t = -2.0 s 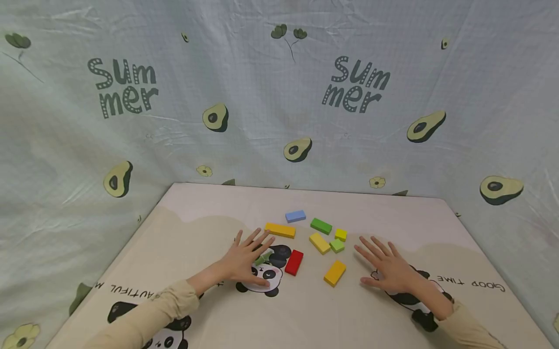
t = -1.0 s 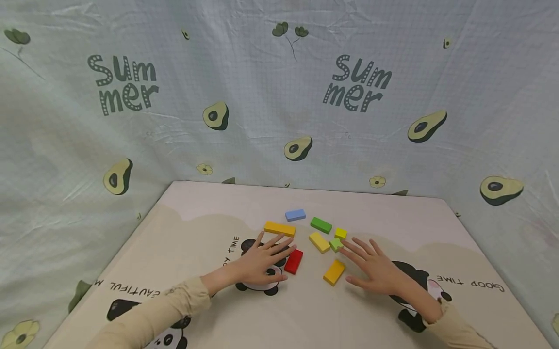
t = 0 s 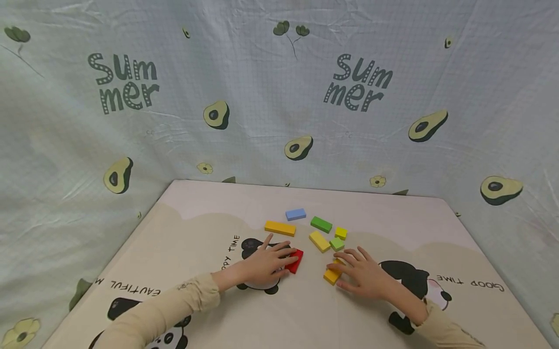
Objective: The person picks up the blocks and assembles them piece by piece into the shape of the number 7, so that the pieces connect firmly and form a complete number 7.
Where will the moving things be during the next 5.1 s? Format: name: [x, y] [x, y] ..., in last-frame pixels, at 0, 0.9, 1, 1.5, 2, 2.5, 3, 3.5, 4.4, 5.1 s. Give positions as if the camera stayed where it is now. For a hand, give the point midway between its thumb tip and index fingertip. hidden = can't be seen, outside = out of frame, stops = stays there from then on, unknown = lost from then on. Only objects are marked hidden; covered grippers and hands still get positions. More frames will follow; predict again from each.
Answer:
short orange-yellow block: [335, 271] [335, 271] [336, 272] [341, 276] [352, 285] [360, 294] [356, 303] stops
right hand: [328, 275] [327, 277] [327, 277] [333, 281] [344, 291] [353, 298] [351, 307] stops

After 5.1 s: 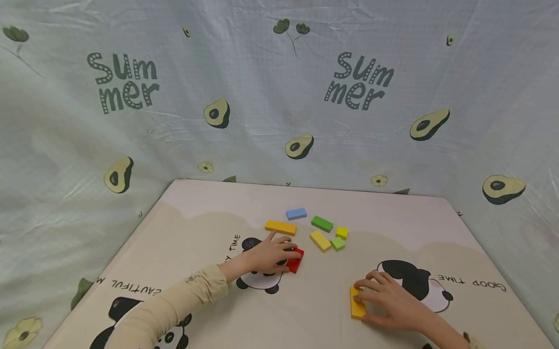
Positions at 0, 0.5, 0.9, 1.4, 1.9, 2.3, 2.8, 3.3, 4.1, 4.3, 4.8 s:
red block: [295, 260] [295, 260] [295, 260] [307, 265] [324, 269] [337, 273] [348, 274] [353, 276] stops
left hand: [292, 263] [291, 263] [291, 263] [302, 268] [319, 273] [331, 277] [344, 278] [350, 281] [350, 283] [351, 283] [344, 296]

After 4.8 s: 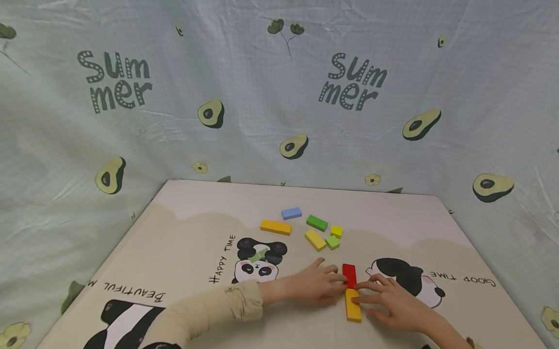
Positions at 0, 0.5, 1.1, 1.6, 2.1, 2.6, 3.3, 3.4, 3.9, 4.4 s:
left hand: [339, 295] [341, 311] stops
right hand: [355, 307] [355, 307] [355, 295] [350, 271] [335, 255] [320, 243] [309, 245] stops

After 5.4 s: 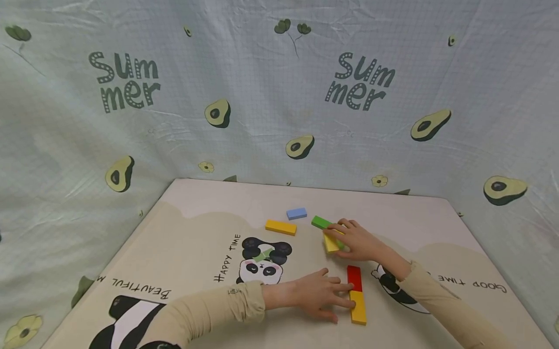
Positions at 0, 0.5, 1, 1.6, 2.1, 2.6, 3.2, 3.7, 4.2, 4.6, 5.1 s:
pale yellow block: [331, 241] [346, 247] [358, 250] [360, 254] [360, 255] [358, 255] [355, 256] stops
right hand: [325, 243] [340, 250] [352, 254] [354, 256] [354, 258] [355, 256] [351, 257] [349, 258] [349, 258] [349, 258] [341, 247]

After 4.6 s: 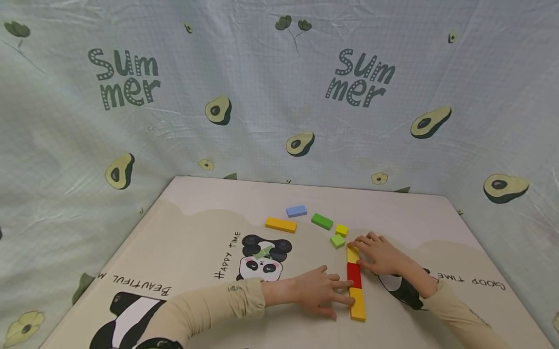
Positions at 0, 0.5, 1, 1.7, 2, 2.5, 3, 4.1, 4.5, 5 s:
long orange-yellow block: [281, 224] [281, 224] [281, 224] [281, 224] [281, 225] [283, 226] [292, 227] [317, 222] [342, 226] [358, 228]
right hand: [349, 256] [341, 244] [320, 234] [287, 222] [280, 226] [282, 232] [286, 230] [320, 223] [345, 226] [361, 227]

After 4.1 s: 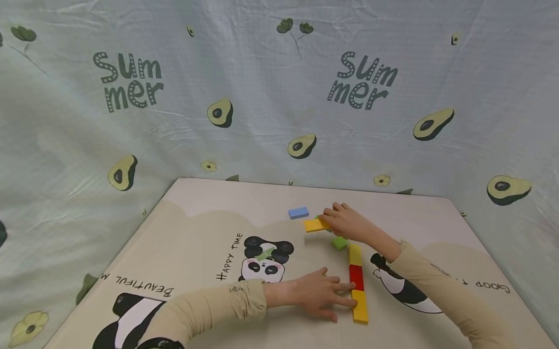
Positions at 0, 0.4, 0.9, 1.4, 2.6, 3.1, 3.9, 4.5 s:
long orange-yellow block: [319, 224] [343, 229] [360, 231] [361, 233] [361, 233] [360, 233] [358, 231] [355, 230]
right hand: [322, 226] [346, 229] [363, 229] [360, 229] [359, 231] [358, 232] [354, 231] [352, 231]

